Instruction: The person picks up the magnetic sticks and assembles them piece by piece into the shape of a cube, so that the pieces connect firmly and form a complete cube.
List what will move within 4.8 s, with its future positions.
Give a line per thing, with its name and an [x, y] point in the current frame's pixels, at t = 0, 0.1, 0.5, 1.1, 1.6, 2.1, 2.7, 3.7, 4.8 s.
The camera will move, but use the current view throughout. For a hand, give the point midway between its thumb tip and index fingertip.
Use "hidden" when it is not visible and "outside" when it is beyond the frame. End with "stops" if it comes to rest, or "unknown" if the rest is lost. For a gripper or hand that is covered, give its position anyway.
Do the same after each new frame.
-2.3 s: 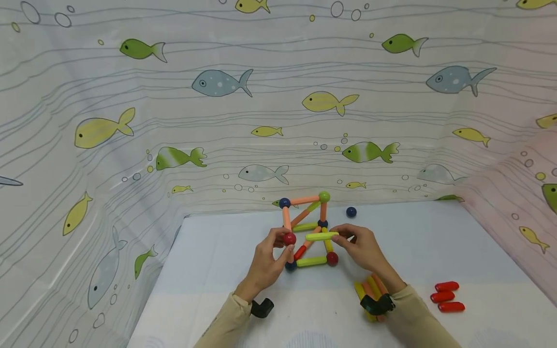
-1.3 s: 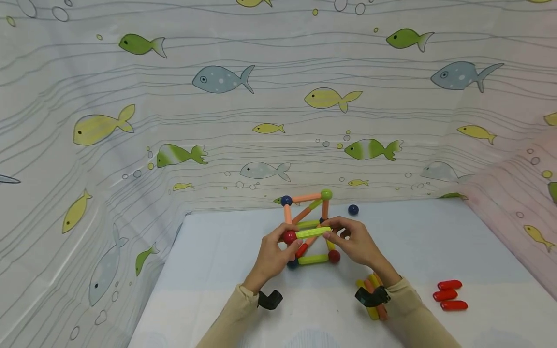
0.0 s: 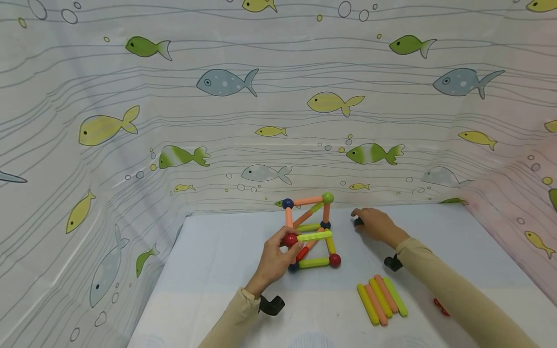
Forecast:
dark blue magnetic ball: [358, 221] [360, 225] [358, 232] [345, 234] [338, 232] stops
long yellow magnetic stick: [368, 304] [368, 304] [368, 304] [368, 304] [368, 304] [368, 304] [368, 305] [340, 249] [337, 250]
right hand: [351, 225] [353, 228] [352, 235] [340, 237] [333, 236] [335, 238] [356, 295] [334, 244] [332, 247]

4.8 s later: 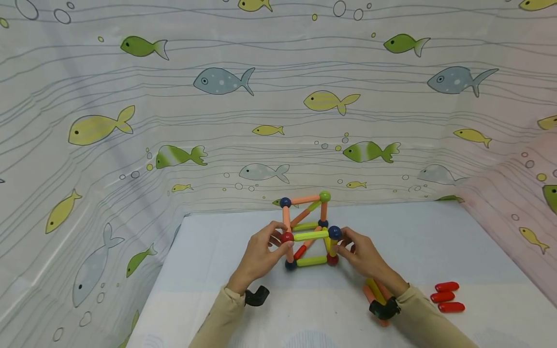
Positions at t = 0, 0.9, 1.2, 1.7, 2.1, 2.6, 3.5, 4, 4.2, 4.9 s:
long lime green magnetic stick: hidden [393, 293] [394, 293] [385, 275] [342, 269] [315, 262] [304, 247] stops
right hand: [329, 245] [385, 287] [388, 291] [376, 276] [334, 269] [310, 264] [298, 249] stops

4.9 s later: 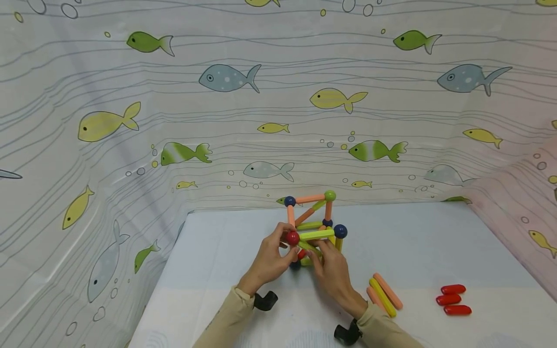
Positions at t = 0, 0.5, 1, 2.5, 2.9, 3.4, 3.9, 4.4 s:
short red magnetic stick: [453, 289] [453, 289] [453, 289] [345, 266] [329, 265] [328, 260] [325, 257] [325, 255]
right hand: [302, 248] [305, 250] [366, 265] [342, 270] [325, 268] [321, 264] [317, 259] [319, 259]

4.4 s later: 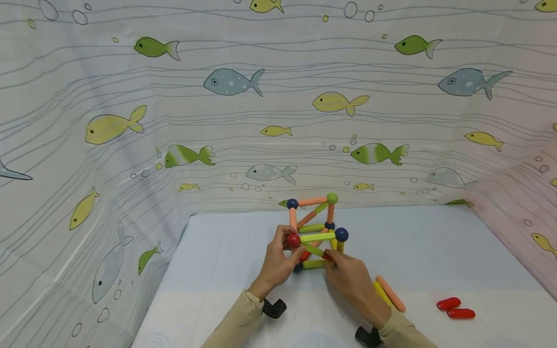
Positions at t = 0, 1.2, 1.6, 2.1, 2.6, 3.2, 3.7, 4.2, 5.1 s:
long lime green magnetic stick: [318, 237] [318, 237] [307, 233] [297, 227] [299, 222] stops
dark blue magnetic ball: [341, 235] [341, 235] [330, 240] [310, 244] [302, 241] stops
long yellow magnetic stick: [340, 247] [340, 247] [329, 255] [311, 259] [304, 256] [308, 258] stops
long lime green magnetic stick: [312, 249] [311, 249] [302, 243] [294, 239] hidden hidden hidden hidden hidden
short red magnetic stick: [328, 257] [329, 257] [319, 259] [303, 257] hidden hidden hidden hidden hidden
long peach magnetic stick: [385, 309] [385, 309] [385, 309] [385, 309] [385, 309] [383, 309] [381, 309] [368, 292] [331, 239]
left hand: [296, 241] [292, 265] [283, 253] [279, 244] [287, 233] [287, 255] [298, 264] [298, 267] [299, 243]
right hand: [321, 261] [330, 259] [323, 270] [306, 281] [296, 280] [317, 279] [372, 311] [359, 297] [326, 242]

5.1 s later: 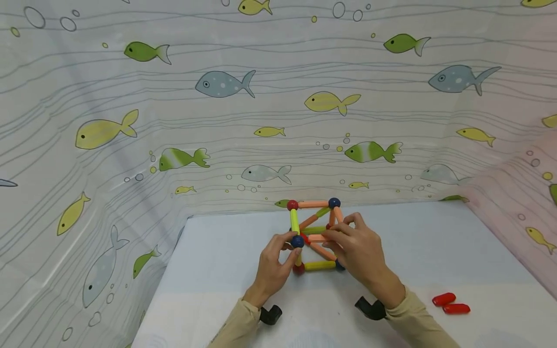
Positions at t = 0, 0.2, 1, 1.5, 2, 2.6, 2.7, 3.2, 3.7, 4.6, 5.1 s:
long yellow magnetic stick: [378, 291] [378, 291] [378, 291] [378, 291] [378, 291] [378, 291] [378, 291] [377, 296] [379, 308] [371, 303] [353, 281]
right hand: [320, 241] [315, 244] [316, 243] [321, 241] [342, 244] [360, 250] [364, 262] [371, 300] [373, 313] [368, 315] [350, 288]

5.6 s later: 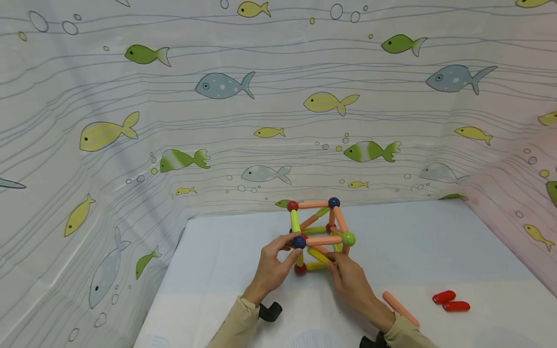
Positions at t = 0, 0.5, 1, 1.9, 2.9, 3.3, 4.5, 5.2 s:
short red magnetic stick: [444, 297] [444, 297] [444, 297] [444, 297] [368, 272] [340, 269] [331, 263] [337, 272]
right hand: [322, 263] [313, 254] [312, 252] [424, 282] [363, 276] [334, 273] [326, 269] [330, 274]

